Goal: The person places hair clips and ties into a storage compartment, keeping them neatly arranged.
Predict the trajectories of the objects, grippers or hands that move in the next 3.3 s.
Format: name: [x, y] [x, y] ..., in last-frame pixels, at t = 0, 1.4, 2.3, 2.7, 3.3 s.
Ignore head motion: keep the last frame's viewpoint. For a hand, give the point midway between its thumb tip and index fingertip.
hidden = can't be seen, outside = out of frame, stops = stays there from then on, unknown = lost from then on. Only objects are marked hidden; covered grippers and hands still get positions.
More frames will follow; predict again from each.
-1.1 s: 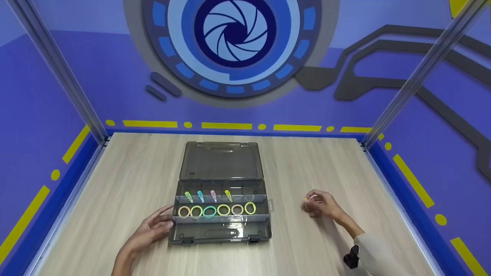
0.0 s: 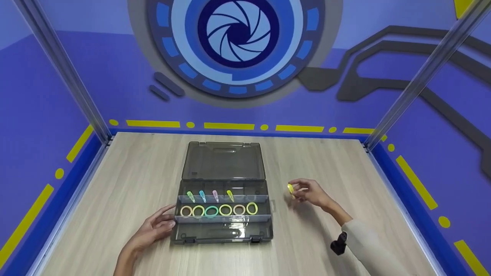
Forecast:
yellow hair clip: [291, 189] [255, 181] [242, 189] [243, 193] [244, 193]
right hand: [294, 192] [258, 183] [247, 192] stops

